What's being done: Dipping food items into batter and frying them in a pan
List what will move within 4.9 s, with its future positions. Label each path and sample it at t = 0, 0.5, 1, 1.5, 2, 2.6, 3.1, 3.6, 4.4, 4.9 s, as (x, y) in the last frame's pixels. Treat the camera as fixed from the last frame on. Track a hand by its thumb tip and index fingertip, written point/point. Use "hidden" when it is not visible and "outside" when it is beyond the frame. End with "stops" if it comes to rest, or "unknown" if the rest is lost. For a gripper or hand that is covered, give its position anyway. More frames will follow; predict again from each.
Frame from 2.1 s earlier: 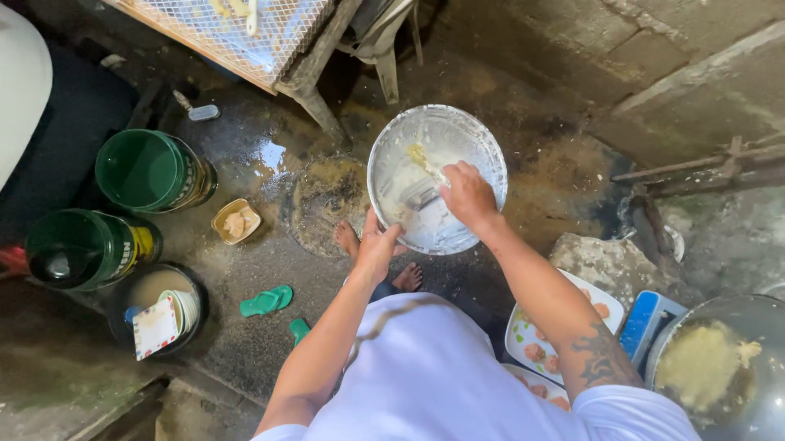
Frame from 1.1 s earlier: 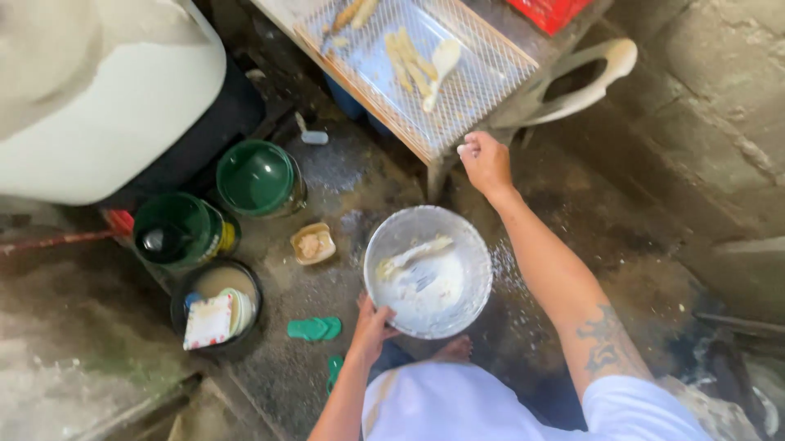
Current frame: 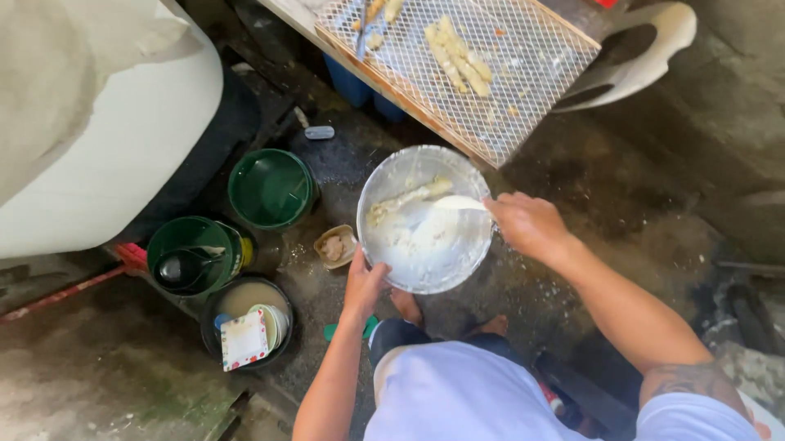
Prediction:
round metal batter bowl: (426, 219) (445, 218) (441, 231) (438, 228) (447, 230) (461, 235) (462, 240) (465, 241) (461, 243) (464, 250)
white plastic rice spoon: (464, 203) (471, 239) (427, 256) (470, 250) (468, 258) (479, 259) (475, 254) (473, 244) (453, 279) (465, 247)
left hand: (387, 266)/(370, 238) (408, 274)/(377, 229) (412, 286)/(376, 250) (408, 284)/(375, 248) (408, 281)/(379, 243) (429, 289)/(398, 241) (425, 287)/(396, 245) (433, 287)/(400, 248) (424, 289)/(396, 248) (430, 297)/(399, 254)
right hand: (503, 217)/(487, 209) (497, 265)/(487, 251) (456, 275)/(439, 263) (499, 272)/(490, 255) (498, 277)/(486, 264) (504, 280)/(496, 270) (500, 277)/(486, 264) (503, 267)/(494, 254) (478, 295)/(467, 286) (495, 271)/(486, 256)

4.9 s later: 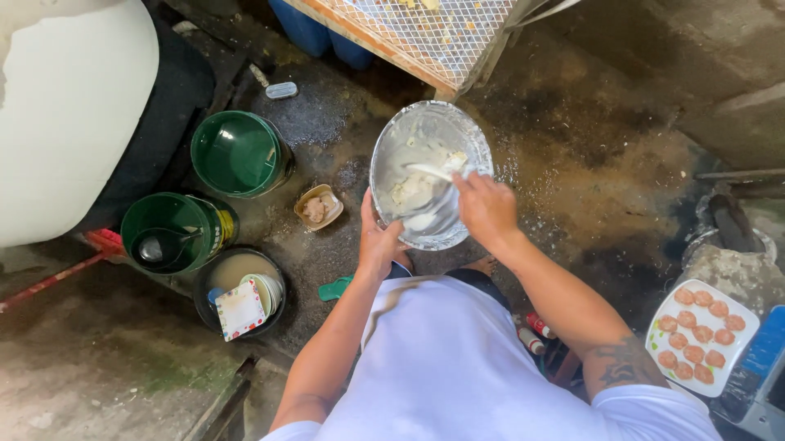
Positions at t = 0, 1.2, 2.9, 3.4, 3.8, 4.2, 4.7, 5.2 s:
round metal batter bowl: (430, 175) (657, 268) (619, 208) (487, 186) (347, 134) (292, 111) (252, 90) (320, 83)
pale battered food stick: (429, 179) (614, 258) outside stops
pale battered food stick: hidden hidden hidden outside outside outside outside (283, 22)
left hand: (400, 228)/(365, 189) (620, 258)/(620, 234) (576, 230)/(572, 215) (449, 231)/(437, 200) (347, 208)/(317, 187) (293, 164)/(271, 160) (258, 138)/(237, 136) (290, 135)/(273, 119)
right hand: (465, 194)/(455, 180) (623, 280)/(624, 260) outside (724, 154)/(740, 145) (487, 15)/(488, 7) outside outside (292, 44)/(285, 27)

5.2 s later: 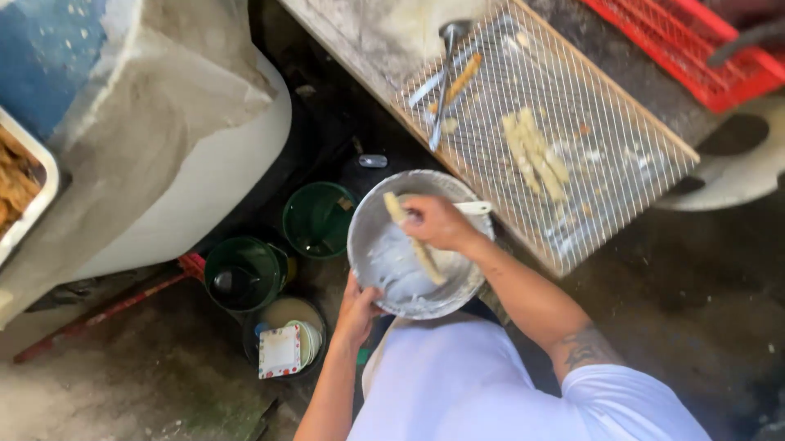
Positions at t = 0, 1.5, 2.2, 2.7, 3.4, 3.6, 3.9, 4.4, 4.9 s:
round metal batter bowl: (420, 244) outside outside outside outside outside outside outside outside
white plastic rice spoon: (469, 208) outside outside outside outside outside outside outside outside
pale battered food stick: (413, 238) outside stops
left hand: (381, 291)/(368, 262) outside outside outside outside outside outside outside outside
right hand: (409, 224)/(405, 202) outside outside outside outside outside outside outside outside

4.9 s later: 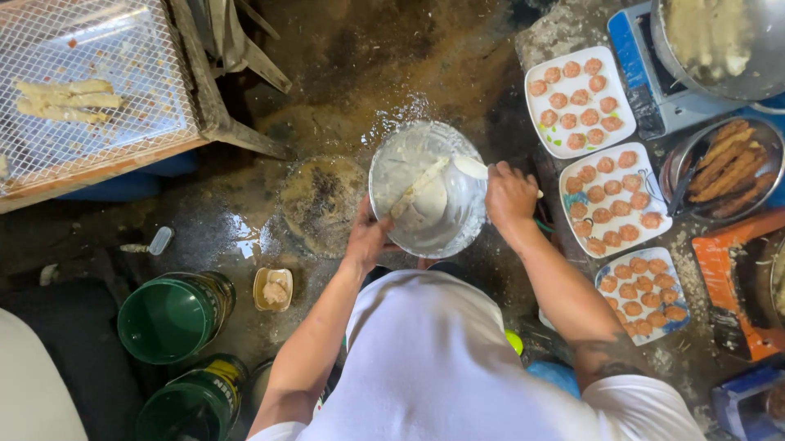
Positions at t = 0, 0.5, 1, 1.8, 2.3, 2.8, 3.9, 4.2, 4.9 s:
round metal batter bowl: (429, 190) (432, 186) (450, 187) (470, 174) (462, 176) (462, 183) (462, 177) (460, 178) (469, 186)
white plastic rice spoon: (472, 168) (436, 182) (491, 185) (444, 217) (454, 175) (467, 152) (490, 162) (490, 180) (468, 213)
left hand: (395, 222)/(374, 189) (390, 216)/(371, 188) (408, 216)/(400, 189) (432, 216)/(407, 176) (426, 217)/(400, 182) (421, 220)/(404, 189) (421, 215)/(403, 179) stops
right hand: (491, 182)/(488, 170) (466, 194)/(454, 184) (492, 209)/(484, 201) (463, 238)/(460, 232) (479, 193)/(471, 180) (493, 165)/(487, 157) (511, 179)/(507, 172) (516, 199)/(508, 190) (499, 213)/(485, 208)

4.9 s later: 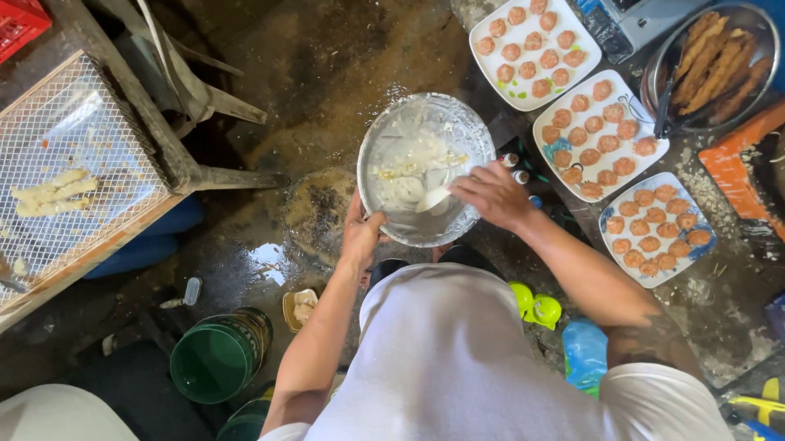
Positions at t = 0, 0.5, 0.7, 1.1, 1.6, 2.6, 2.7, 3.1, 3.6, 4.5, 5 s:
round metal batter bowl: (427, 170) (417, 159) (407, 159) (396, 163) (397, 160) (415, 166) (413, 161) (426, 165) (425, 177) (431, 179) (449, 165)
white plastic rice spoon: (435, 197) (429, 198) (409, 209) (448, 152) (451, 149) (466, 177) (466, 177) (437, 162) (455, 172) (455, 180) (480, 146)
left hand: (385, 217)/(360, 180) (397, 220)/(357, 187) (390, 220)/(349, 191) (378, 220)/(342, 195) (376, 215)/(342, 188) (383, 214)/(355, 183) (386, 216)/(354, 183) (394, 218)/(365, 185) (393, 223)/(383, 199) (392, 218)/(382, 191) (406, 204)/(385, 171)
right hand: (466, 188)/(450, 187) (455, 208)/(450, 206) (434, 216)/(427, 206) (476, 163)/(466, 155) (475, 162)/(469, 150) (483, 179)/(488, 177) (480, 177)/(491, 182) (456, 171)/(468, 169) (483, 169)/(479, 164) (485, 179)/(472, 179) (516, 157)/(504, 147)

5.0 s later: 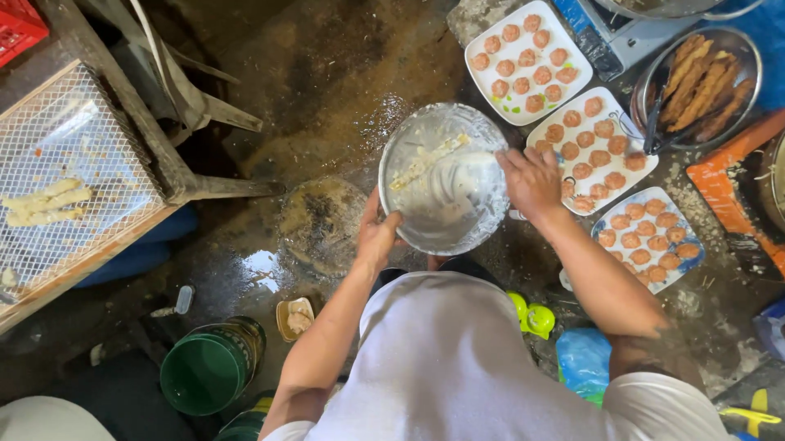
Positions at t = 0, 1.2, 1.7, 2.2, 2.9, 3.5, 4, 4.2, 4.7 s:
round metal batter bowl: (444, 179) (430, 174) (435, 177) (446, 157) (464, 136) (469, 67) (467, 34) (472, 16) (426, 29)
white plastic rice spoon: (475, 159) (417, 175) (462, 161) (471, 175) (491, 90) (500, 46) outside stops
pale battered food stick: (428, 162) (428, 162) (428, 162) (428, 162) (428, 162) (428, 162) (471, 15) (477, 24) outside
left hand: (402, 217)/(381, 184) (395, 219)/(379, 194) (402, 220)/(378, 191) (417, 207)/(386, 176) (438, 182)/(418, 163) (429, 105)/(409, 90) (414, 36)/(409, 26) (419, 15)/(421, 9) (379, 44)/(382, 34)
right hand: (510, 171)/(498, 161) (451, 183)/(442, 170) (490, 171)/(485, 163) (492, 191)/(485, 181) (505, 115)/(495, 110) (498, 97)/(497, 96) (482, 17)/(481, 8) (482, 33)/(486, 36) outside

